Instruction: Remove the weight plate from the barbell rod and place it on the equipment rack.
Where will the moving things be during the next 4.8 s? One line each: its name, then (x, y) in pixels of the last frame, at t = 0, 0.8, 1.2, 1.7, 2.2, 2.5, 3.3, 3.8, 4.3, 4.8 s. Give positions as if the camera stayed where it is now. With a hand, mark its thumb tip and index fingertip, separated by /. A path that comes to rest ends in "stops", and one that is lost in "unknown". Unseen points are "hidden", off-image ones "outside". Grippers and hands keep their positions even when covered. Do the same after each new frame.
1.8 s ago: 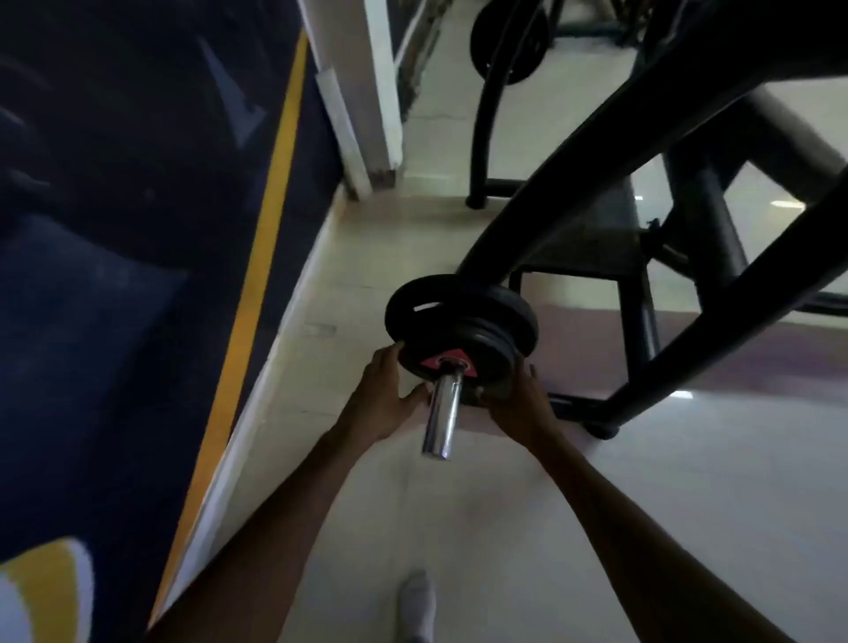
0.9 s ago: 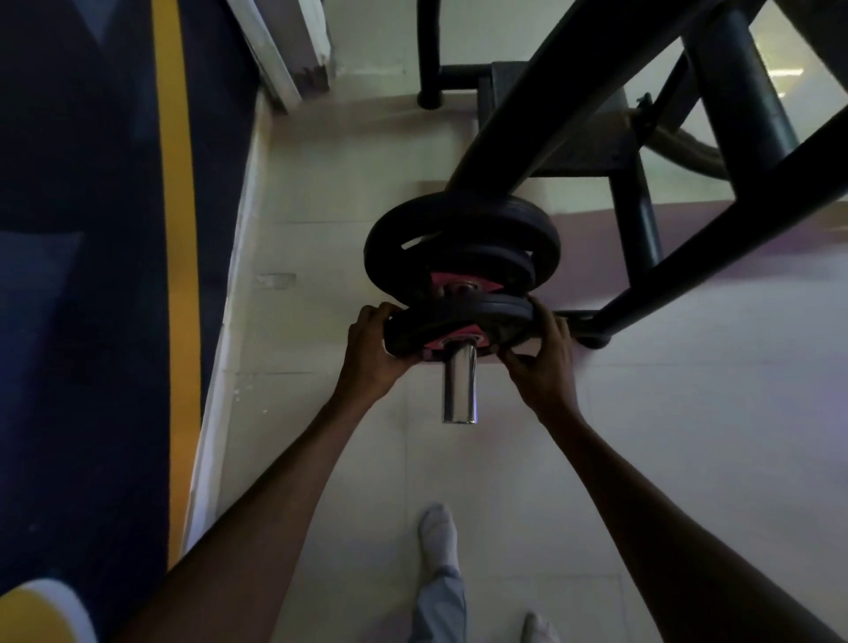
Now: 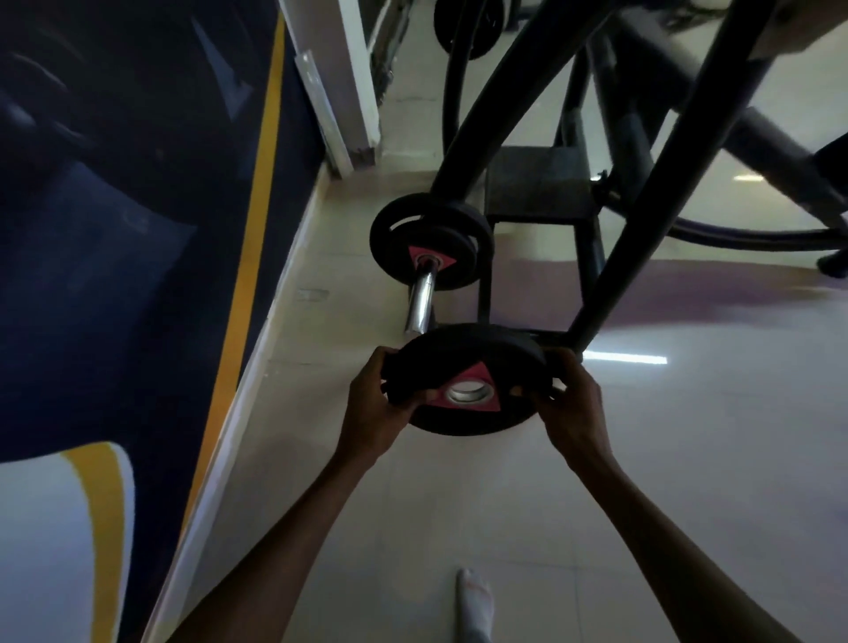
small black weight plate with pink triangle: (468, 383) outside outside outside outside outside outside stops
left hand: (433, 394)/(409, 369) outside unknown

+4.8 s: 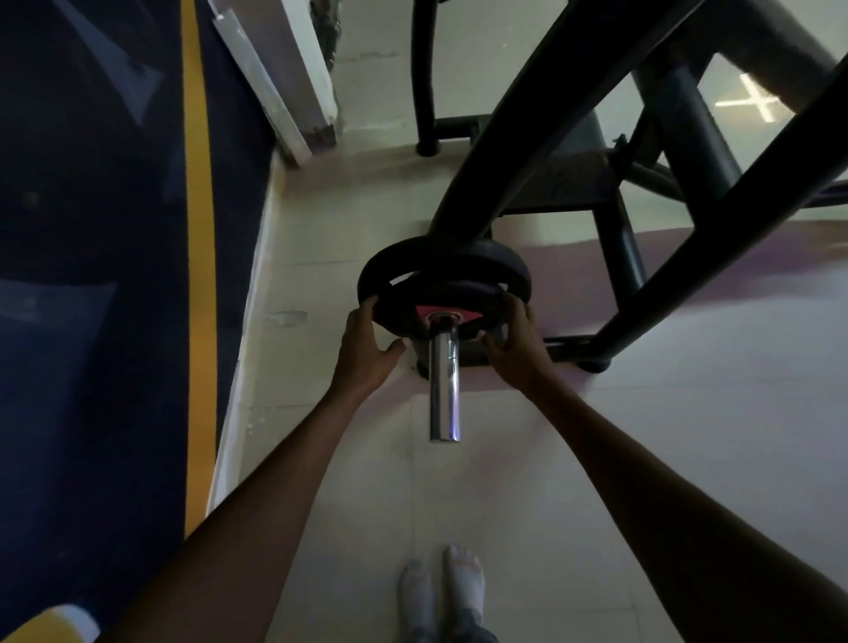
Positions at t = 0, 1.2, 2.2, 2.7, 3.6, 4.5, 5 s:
small black weight plate with pink triangle: (443, 309) (450, 456) hidden hidden hidden hidden outside
left hand: (406, 344)/(378, 298) (430, 480)/(394, 450) unknown
right hand: (484, 337)/(493, 293) (500, 462)/(505, 443) unknown

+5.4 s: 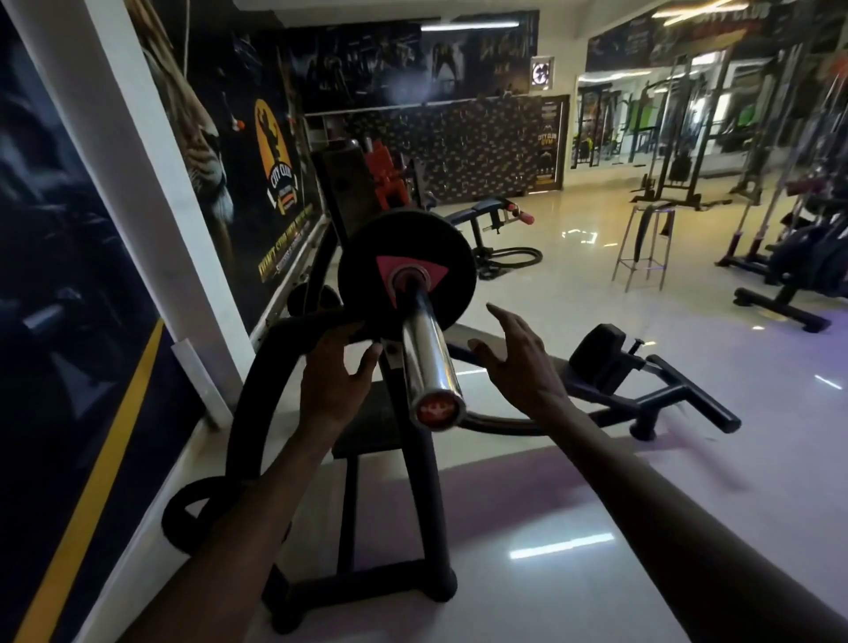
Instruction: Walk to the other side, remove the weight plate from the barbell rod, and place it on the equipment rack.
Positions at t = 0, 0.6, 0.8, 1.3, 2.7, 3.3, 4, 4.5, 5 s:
left hand: (381, 344)/(363, 332) (684, 582)/(651, 540) (776, 573)/(738, 531) outside/(845, 446) (792, 260)/(778, 260) (714, 236)/(701, 238) (605, 215)/(596, 216) (535, 210)/(527, 212) (473, 211)/(465, 213)
right hand: (476, 342)/(491, 303) (808, 599)/(814, 545) outside outside (833, 260)/(839, 257) (742, 232)/(740, 230) (620, 206)/(616, 204) (544, 201)/(539, 199) (478, 202)/(471, 201)

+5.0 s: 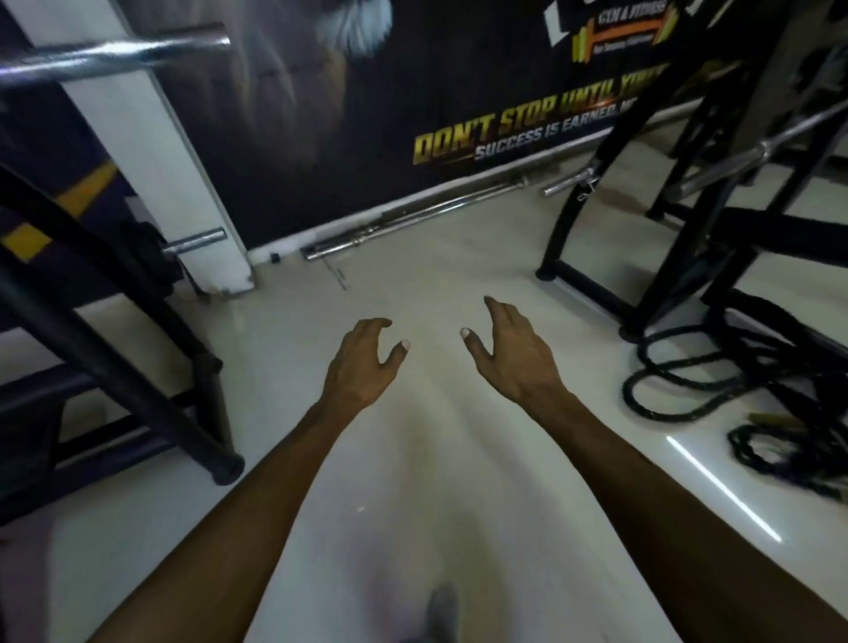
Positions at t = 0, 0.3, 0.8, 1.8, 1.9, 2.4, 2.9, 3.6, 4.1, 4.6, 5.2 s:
small black weight plate with pink triangle: (159, 253) (159, 253) (159, 253) (159, 253) (159, 253) (159, 253) (159, 254) (187, 256) (226, 245) (235, 205) (245, 114)
left hand: (405, 342)/(390, 325) (373, 254)/(358, 244) (341, 183)/(322, 182) (225, 155)/(211, 167) (215, 158)/(203, 168) (186, 202)/(174, 208) (169, 243)/(148, 254) (190, 243)/(174, 253) (228, 236)/(225, 237) (240, 184)/(228, 190) (269, 85)/(253, 73)
right hand: (469, 329)/(491, 297) (418, 235)/(434, 212) (376, 160)/(381, 144) (235, 140)/(229, 133) (223, 141)/(216, 136) (181, 178)/(169, 178) (163, 232)/(142, 225) (192, 233)/(176, 230) (225, 221)/(215, 219) (236, 177)/(215, 172) (254, 76)/(224, 53)

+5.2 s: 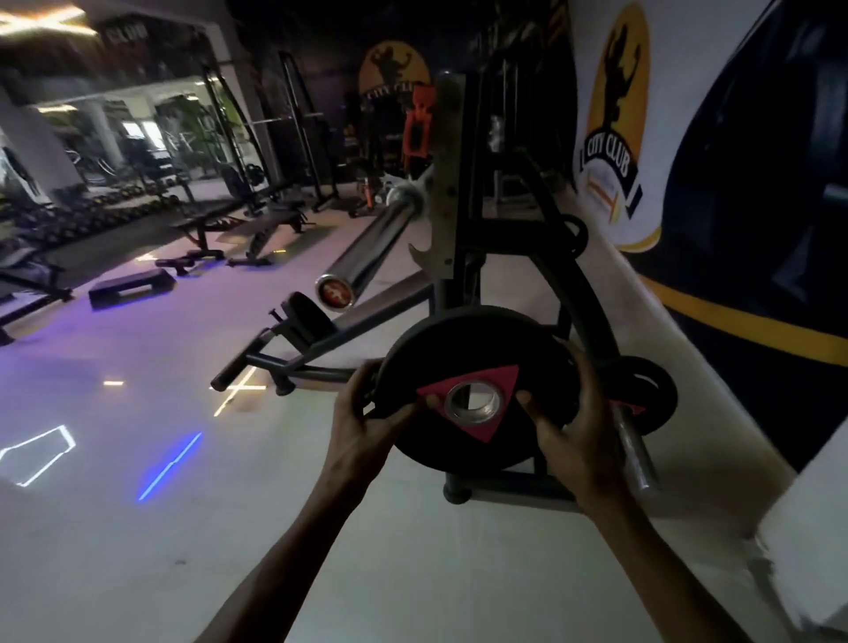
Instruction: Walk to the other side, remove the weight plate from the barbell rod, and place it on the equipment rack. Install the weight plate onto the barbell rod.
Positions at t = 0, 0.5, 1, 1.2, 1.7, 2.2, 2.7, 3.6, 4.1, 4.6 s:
small black weight plate with pink triangle: (474, 395) (369, 308) (355, 299) (355, 289) (389, 234) (411, 208) stops
left hand: (430, 401)/(411, 360) (310, 305)/(287, 270) (289, 300)/(272, 261) (284, 283)/(276, 249) (351, 239)/(320, 186) (374, 209)/(358, 165) (366, 241)/(354, 218) (604, 416)/(592, 400) (597, 405)/(594, 390) (602, 416)/(584, 393)
right hand: (517, 393)/(561, 337) (411, 298)/(446, 243) (379, 300)/(412, 240) (374, 286)/(419, 233) (405, 227)/(429, 172) (424, 199)/(448, 156) (433, 243)/(456, 201) (663, 425)/(671, 407) (646, 409)/(654, 390) (645, 415)/(655, 398)

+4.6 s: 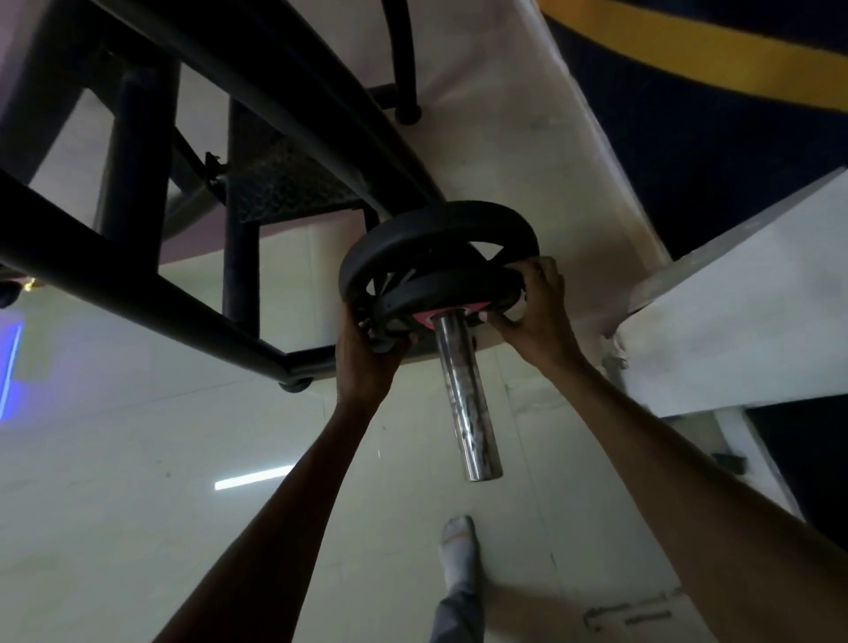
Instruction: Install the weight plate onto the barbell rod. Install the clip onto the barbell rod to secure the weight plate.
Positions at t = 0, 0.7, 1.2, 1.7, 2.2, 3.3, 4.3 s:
small black weight plate with pink triangle: (447, 302) (500, 555) outside hidden hidden hidden hidden
left hand: (410, 339)/(374, 299) (433, 570)/(422, 565) outside unknown
right hand: (485, 316)/(504, 275) (550, 545)/(568, 518) outside unknown

